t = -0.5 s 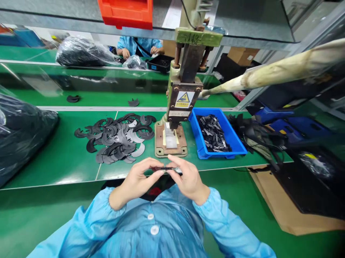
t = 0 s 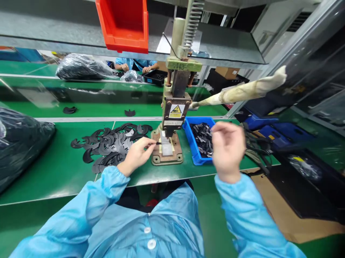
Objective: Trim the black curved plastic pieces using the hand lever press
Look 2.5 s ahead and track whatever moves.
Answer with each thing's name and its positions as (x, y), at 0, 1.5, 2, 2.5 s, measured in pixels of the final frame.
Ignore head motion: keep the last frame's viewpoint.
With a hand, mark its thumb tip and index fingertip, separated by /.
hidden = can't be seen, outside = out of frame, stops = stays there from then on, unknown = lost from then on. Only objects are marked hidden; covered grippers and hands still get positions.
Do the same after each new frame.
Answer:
flat gray crescent piece: hidden hidden (140, 135) (157, 141)
left hand: (155, 146)/(157, 145) (132, 138)/(134, 135) (138, 137)/(139, 135) (161, 139)/(154, 141)

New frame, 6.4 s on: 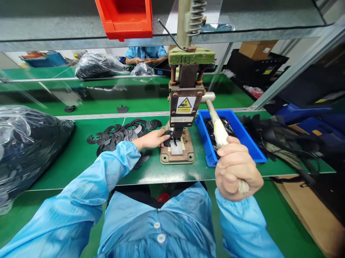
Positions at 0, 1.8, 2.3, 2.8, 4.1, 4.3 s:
tape-wrapped press lever: hidden hidden (217, 134) (277, 67) (268, 68) (268, 68)
black curved plastic piece: (175, 140) (175, 141) (175, 141) (171, 138) (173, 159) (170, 162)
flat gray crescent piece: (167, 142) (166, 143) (167, 143) (159, 144) (153, 172) hidden
left hand: (171, 139)/(168, 138) (170, 142)/(167, 140) (169, 140)/(167, 140) (166, 138)/(161, 141) (157, 160)/(153, 164) (156, 162)/(150, 166)

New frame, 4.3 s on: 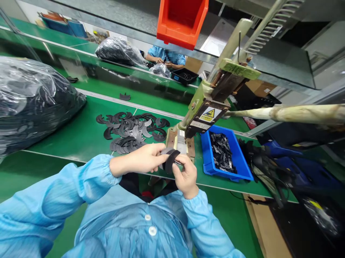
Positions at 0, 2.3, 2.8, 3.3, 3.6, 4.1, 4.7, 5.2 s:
black curved plastic piece: (171, 161) (159, 117) (151, 103) stops
black curved plastic piece: hidden hidden hidden hidden hidden (226, 151) (165, 165) (159, 156)
left hand: (174, 156)/(164, 159) (166, 114)/(162, 117) (153, 101)/(149, 112) (166, 165)/(166, 160) (165, 164)/(164, 163) (165, 165)/(163, 165) (165, 168)/(168, 157) (161, 161)/(164, 159)
right hand: (174, 165)/(173, 159) (185, 170)/(184, 165) (222, 166)/(219, 162) (216, 156)/(219, 154) (220, 151)/(222, 152) (226, 150)/(230, 150) (172, 167)/(171, 163) (167, 162)/(165, 158)

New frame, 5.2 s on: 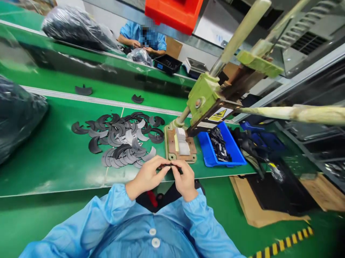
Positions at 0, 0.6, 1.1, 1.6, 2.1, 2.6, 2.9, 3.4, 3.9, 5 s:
tape-wrapped press lever: (296, 113) (296, 113) (296, 113) (296, 113) (296, 113) (292, 116) (261, 138) (236, 143) stops
black curved plastic piece: (168, 166) (168, 169) (180, 175) (191, 180) (179, 137) (185, 140) stops
left hand: (168, 168)/(171, 164) (169, 173)/(171, 169) (187, 182)/(175, 175) (194, 181)/(184, 171) (175, 138)/(175, 136) (179, 142)/(183, 142) (180, 142)/(185, 143) (165, 133)/(170, 129) (143, 126)/(143, 120) (172, 142)/(170, 142)
right hand: (173, 167)/(171, 163) (174, 170)/(172, 166) (184, 178)/(177, 176) (189, 179)/(184, 171) outside outside/(333, 116) (308, 158)/(285, 163) (256, 173)/(245, 177) stops

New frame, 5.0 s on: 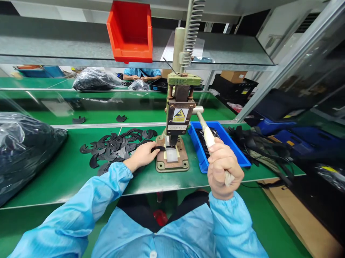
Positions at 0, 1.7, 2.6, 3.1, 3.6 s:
flat gray crescent piece: hidden hidden (144, 162) (150, 151) (161, 144)
left hand: (159, 150)/(158, 150) (175, 145)/(169, 145) (143, 169)/(141, 162) (148, 154)/(152, 152) (164, 145)/(165, 145)

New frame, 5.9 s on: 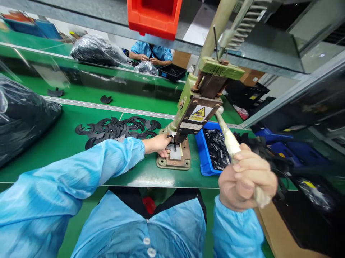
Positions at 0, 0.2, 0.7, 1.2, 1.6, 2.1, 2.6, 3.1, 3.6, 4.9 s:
tape-wrapped press lever: (232, 144) (303, 112) (299, 102) stops
black curved plastic piece: hidden (173, 142) (165, 175) (168, 184) (160, 184) (155, 184) (147, 105) (137, 106) stops
flat gray crescent piece: hidden (167, 137) (160, 163) (163, 171) (155, 177) (154, 177) hidden hidden hidden hidden
thin black plastic strip: hidden hidden hidden hidden hidden hidden hidden hidden (217, 151) (156, 203)
right hand: (251, 176)/(242, 175) (313, 137)/(344, 104) (163, 175)/(163, 171) (167, 183)/(167, 180) (165, 187)/(162, 183) (165, 187)/(163, 180) (182, 190)/(179, 181) (223, 157)/(224, 151) (216, 152)/(216, 150) (160, 203)/(154, 215)

